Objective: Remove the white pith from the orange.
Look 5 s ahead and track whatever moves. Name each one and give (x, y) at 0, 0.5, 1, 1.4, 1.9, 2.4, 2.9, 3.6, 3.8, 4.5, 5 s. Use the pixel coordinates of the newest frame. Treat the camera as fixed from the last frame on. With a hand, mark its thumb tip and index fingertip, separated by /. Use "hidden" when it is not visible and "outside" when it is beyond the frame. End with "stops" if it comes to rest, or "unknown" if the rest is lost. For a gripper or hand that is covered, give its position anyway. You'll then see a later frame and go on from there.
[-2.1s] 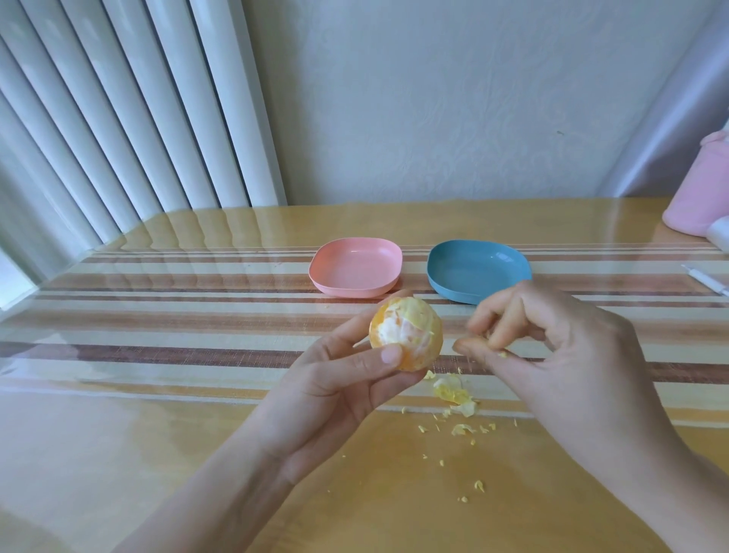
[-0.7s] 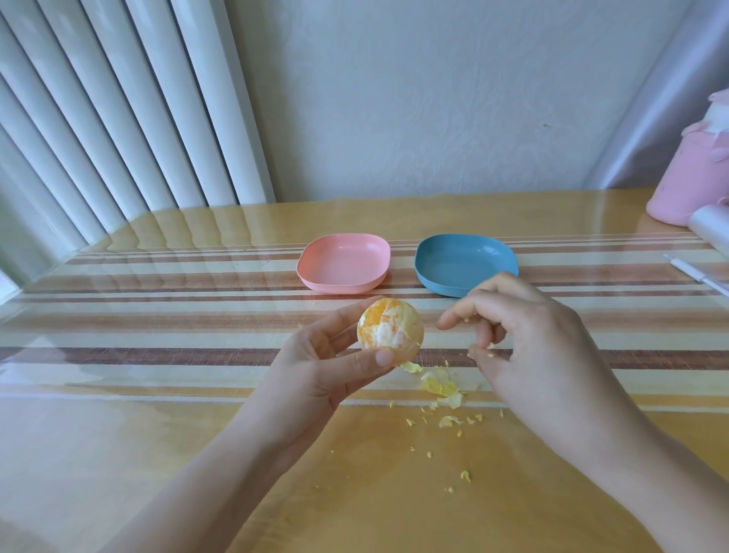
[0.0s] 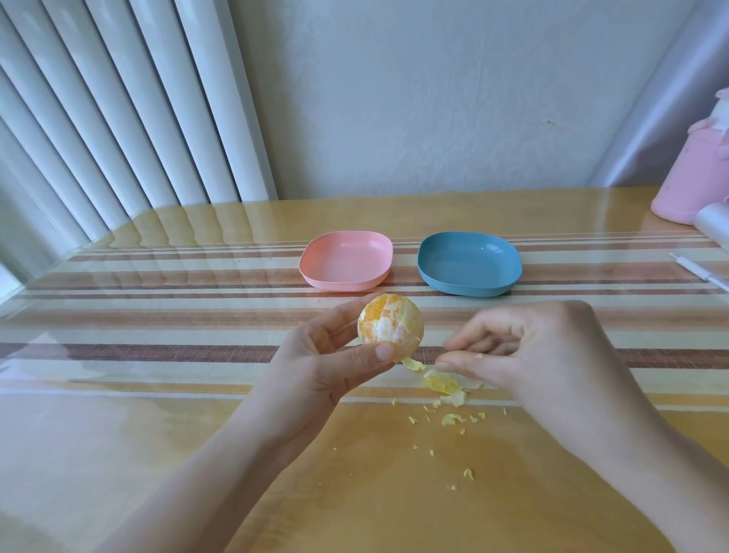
peeled orange: (391, 325) (403, 335) (403, 336) (397, 323) (408, 345) (406, 338) (401, 329) (404, 327) (405, 328) (397, 318) (402, 328)
left hand: (390, 359)/(396, 308) (413, 380)/(402, 309) (415, 383)/(402, 310) (403, 365)/(400, 302) (411, 394)/(416, 308) (411, 379)/(414, 310) (403, 369)/(404, 304) (412, 373)/(406, 294) (423, 373)/(410, 294) (398, 335)/(415, 303) (404, 367)/(409, 303)

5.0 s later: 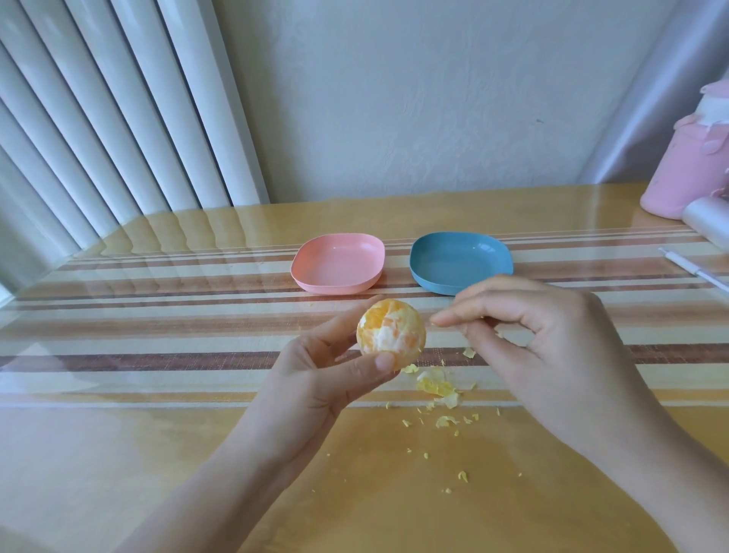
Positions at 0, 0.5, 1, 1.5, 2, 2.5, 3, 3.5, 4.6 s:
peeled orange: (392, 332) (394, 337) (396, 343) (390, 332) (399, 342) stops
left hand: (394, 371)/(399, 306) (409, 386)/(395, 308) (409, 396)/(395, 310) (391, 375)/(407, 319) (407, 353)/(414, 313) (417, 385)/(408, 311) (418, 383)/(410, 308) (425, 398)/(408, 311) (418, 375)/(408, 302)
right hand: (458, 322)/(431, 329) (420, 358)/(418, 325) (430, 352)/(423, 347) (478, 312)/(445, 325) (394, 402)/(425, 339) (419, 384)/(433, 350) (432, 378)/(431, 353) (424, 383)/(437, 353) (428, 344)/(435, 349)

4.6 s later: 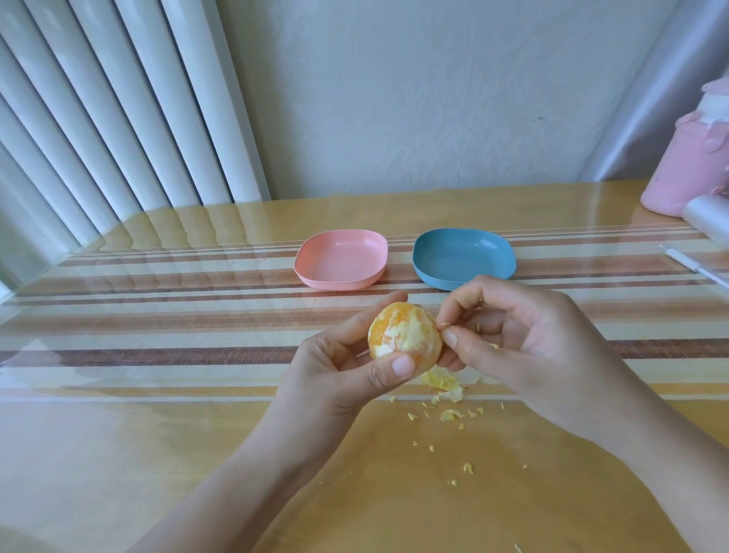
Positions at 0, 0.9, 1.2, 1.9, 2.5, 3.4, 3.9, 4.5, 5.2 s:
peeled orange: (404, 336) (398, 338) (397, 347) (401, 337) (389, 325) (393, 333) (402, 343) (411, 351) (411, 343)
left hand: (428, 367)/(415, 296) (423, 363)/(411, 318) (438, 384)/(406, 328) (433, 374)/(408, 303) (387, 323)/(418, 323) (400, 334)/(415, 329) (423, 378)/(412, 321) (439, 387)/(420, 325) (431, 375)/(425, 317)
right hand: (435, 337)/(444, 342) (434, 343)/(424, 314) (428, 355)/(419, 341) (467, 320)/(455, 297) (453, 355)/(439, 347) (475, 313)/(440, 327) (427, 343)/(426, 327) (440, 359)/(436, 339) (461, 324)/(450, 313)

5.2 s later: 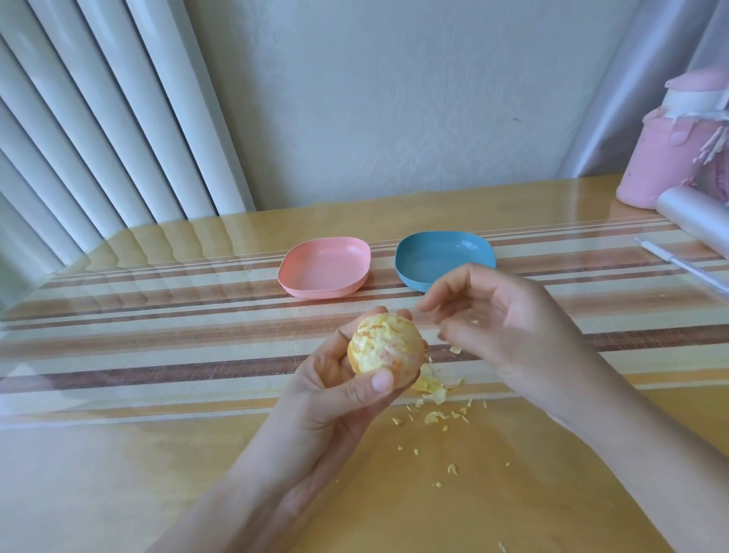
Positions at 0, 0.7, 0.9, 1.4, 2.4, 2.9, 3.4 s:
peeled orange: (386, 349) (374, 353) (373, 356) (378, 355) hidden hidden hidden
left hand: (401, 379)/(402, 322) (411, 399)/(376, 324) (406, 395)/(376, 332) (418, 393)/(382, 325) unknown
right hand: (436, 327)/(423, 317) (401, 348)/(391, 329) (402, 358)/(392, 353) (414, 368)/(423, 371) unknown

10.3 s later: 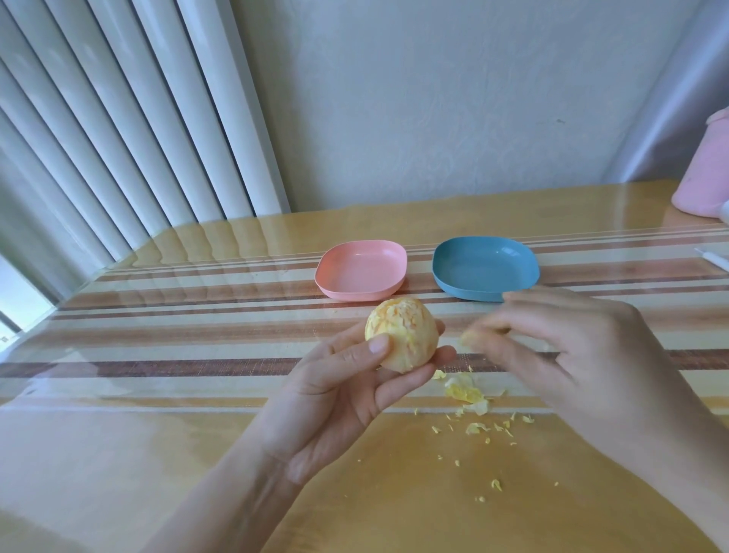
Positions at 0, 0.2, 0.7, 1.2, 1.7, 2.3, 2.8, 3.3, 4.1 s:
peeled orange: (401, 333) (405, 335) (405, 341) (413, 349) (416, 343) (439, 353) (438, 354) (444, 343) (462, 310)
left hand: (406, 339)/(435, 316) (412, 348)/(437, 322) (407, 367)/(439, 342) (405, 386)/(444, 352) (411, 386)/(453, 339) (419, 366)/(448, 316) (415, 384)/(453, 313) (417, 373)/(444, 305) (372, 347)/(377, 358)
right hand: (474, 327)/(468, 339) (454, 344)/(439, 327) (440, 357)/(430, 338) (430, 389)/(423, 331) (427, 374)/(434, 326) (417, 399)/(422, 315) (414, 392)/(427, 316) (415, 397)/(429, 304) (490, 330)/(441, 308)

